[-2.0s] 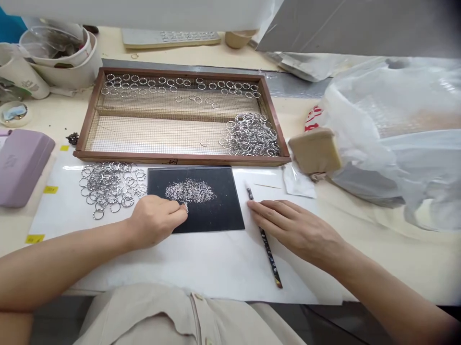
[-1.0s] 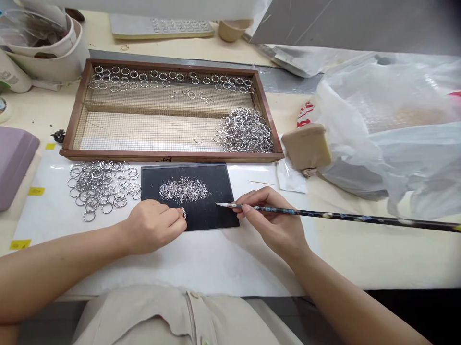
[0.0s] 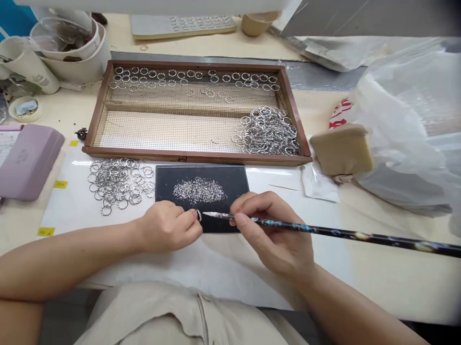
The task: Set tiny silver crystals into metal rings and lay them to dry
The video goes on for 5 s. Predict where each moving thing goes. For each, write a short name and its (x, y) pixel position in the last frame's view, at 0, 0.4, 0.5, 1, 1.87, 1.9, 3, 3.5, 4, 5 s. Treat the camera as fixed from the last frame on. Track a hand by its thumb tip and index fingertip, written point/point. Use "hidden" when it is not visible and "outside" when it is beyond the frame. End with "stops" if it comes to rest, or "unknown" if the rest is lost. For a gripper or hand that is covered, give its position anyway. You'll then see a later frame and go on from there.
black patterned wax picker pencil: (328, 232) (326, 244) (325, 245) (326, 249) (326, 253) (326, 253) (324, 253) (325, 252) (364, 196) (358, 195)
right hand: (238, 213)/(242, 223) (231, 220)/(236, 228) (230, 220)/(236, 228) (229, 221)/(234, 229) (227, 222)/(234, 231) (227, 222)/(234, 231) (227, 222)/(233, 231) (231, 221)/(238, 230) (254, 189)/(259, 197) (253, 190)/(258, 198)

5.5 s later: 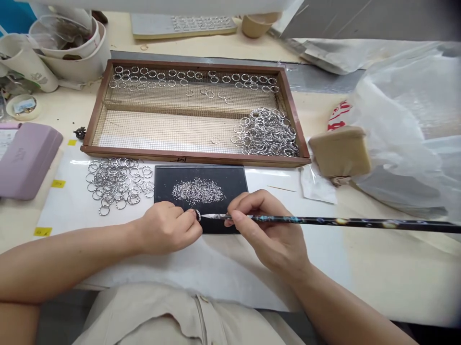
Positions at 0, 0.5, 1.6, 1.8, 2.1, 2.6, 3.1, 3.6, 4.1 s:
black patterned wax picker pencil: (328, 221) (327, 223) (327, 224) (343, 210) (362, 192) (362, 191) (326, 220) stops
right hand: (235, 210)/(240, 219) (230, 212)/(237, 221) (232, 213)/(239, 222) (246, 197)/(253, 205) (251, 189)/(256, 197) (250, 189)/(256, 197) (234, 211)/(239, 220) (230, 212)/(236, 221) (230, 212)/(237, 221)

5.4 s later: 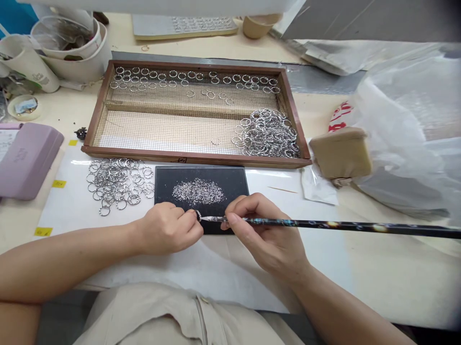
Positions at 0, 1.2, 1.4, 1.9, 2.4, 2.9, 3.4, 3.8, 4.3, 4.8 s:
black patterned wax picker pencil: (328, 225) (327, 224) (327, 224) (327, 223) (329, 220) (336, 215) (281, 265) (266, 251) (237, 242) (232, 241)
silver metal ring: (198, 217) (198, 217) (198, 217) (198, 217) (198, 217) (197, 217) (193, 201) (189, 191) (191, 197) (189, 199)
left hand: (195, 220)/(188, 227) (194, 219)/(187, 227) (193, 219)/(186, 227) (195, 220)/(188, 227) (194, 217)/(186, 226) (195, 216)/(185, 225) (196, 205)/(190, 206) (190, 190)/(186, 192) (193, 196)/(189, 202) (193, 199)/(190, 204)
right hand: (230, 214)/(236, 223) (231, 213)/(237, 222) (231, 214)/(237, 222) (230, 214)/(237, 222) (238, 209)/(243, 219) (246, 202)/(252, 211) (243, 230)/(240, 231) (234, 218)/(221, 217) (194, 199)/(193, 201) (194, 203)/(191, 205)

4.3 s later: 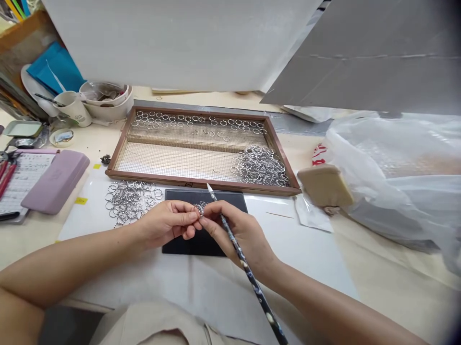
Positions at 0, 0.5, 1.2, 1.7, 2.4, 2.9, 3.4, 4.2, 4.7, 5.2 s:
black patterned wax picker pencil: (242, 259) (238, 257) (227, 257) (227, 258) (355, 217) (356, 225) (359, 229) (292, 250) (284, 245) (286, 244)
silver metal ring: (200, 217) (199, 218) (197, 222) (197, 224) (194, 225) (193, 221) (193, 221) (192, 224) stops
left hand: (203, 215)/(199, 221) (203, 218)/(200, 223) (204, 220)/(199, 229) (204, 223)/(199, 230) (199, 227)/(192, 235) (197, 225)/(192, 232) (196, 224)/(191, 232) (199, 224)/(191, 233) stops
right hand: (203, 218)/(203, 220) (204, 222)/(201, 223) (203, 227)/(200, 230) (202, 228)/(201, 232) (256, 211)/(254, 213) (252, 219)/(255, 223) (250, 220)/(254, 223) (223, 233)/(224, 236) (225, 230)/(226, 235) (225, 230)/(225, 234)

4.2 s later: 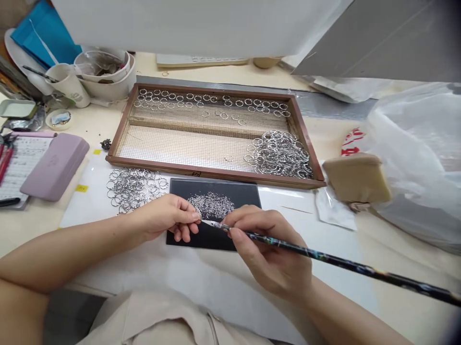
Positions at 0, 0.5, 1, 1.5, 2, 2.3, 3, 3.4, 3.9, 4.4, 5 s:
black patterned wax picker pencil: (326, 258) (315, 250) (317, 249) (321, 259) (326, 261) (326, 261) (326, 262) (325, 259) stops

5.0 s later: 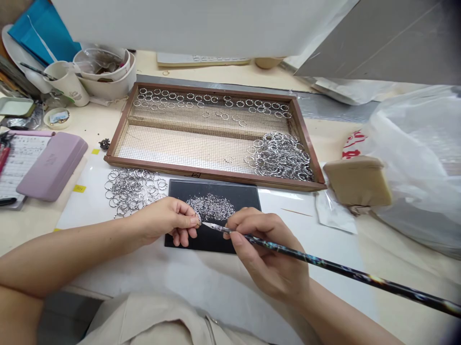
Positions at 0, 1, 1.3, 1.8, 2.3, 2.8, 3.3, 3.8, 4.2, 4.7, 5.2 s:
black patterned wax picker pencil: (327, 265) (325, 264) (329, 246) (321, 235) (322, 235) (324, 238) (322, 248) (321, 248) (321, 248) (323, 250) (326, 232)
right hand: (234, 232)/(240, 239) (233, 233)/(239, 237) (229, 226)/(237, 234) (221, 221)/(226, 229) (221, 221)/(226, 229) (227, 222)/(232, 229) (234, 226)/(239, 235) (232, 227)/(236, 236) (230, 226)/(235, 234) (233, 227)/(238, 236) (232, 220)/(240, 225)

